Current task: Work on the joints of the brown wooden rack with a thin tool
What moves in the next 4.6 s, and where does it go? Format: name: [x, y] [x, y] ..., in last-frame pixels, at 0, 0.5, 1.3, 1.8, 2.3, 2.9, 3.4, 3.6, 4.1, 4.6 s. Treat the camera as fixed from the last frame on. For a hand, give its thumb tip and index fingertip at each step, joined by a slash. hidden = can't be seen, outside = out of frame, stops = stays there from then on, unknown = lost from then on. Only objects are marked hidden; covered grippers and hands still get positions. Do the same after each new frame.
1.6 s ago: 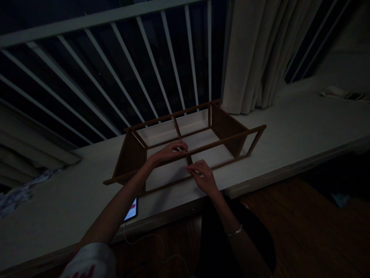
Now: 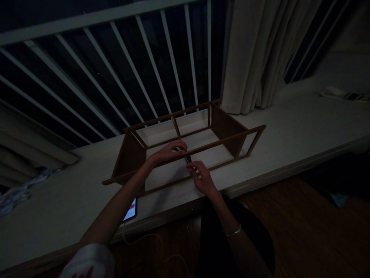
right hand: [191, 170]/[187, 168] [189, 171]/[186, 167] [189, 170]/[189, 167] [189, 169]/[189, 168] [193, 167]/[191, 163] [195, 164]/[191, 165] [195, 165]/[188, 167] [190, 169]/[189, 167] stops

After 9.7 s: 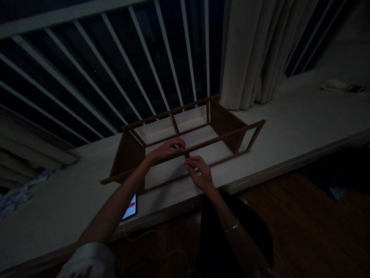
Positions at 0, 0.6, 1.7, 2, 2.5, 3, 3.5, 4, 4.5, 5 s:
right hand: [189, 167]/[185, 164] [190, 167]/[184, 163] [190, 166]/[189, 165] [189, 165]/[190, 165] [190, 166]/[191, 167] [190, 165]/[192, 170] [190, 166]/[191, 171] [189, 165]/[191, 161] [190, 165]/[186, 163] [189, 163]/[186, 163]

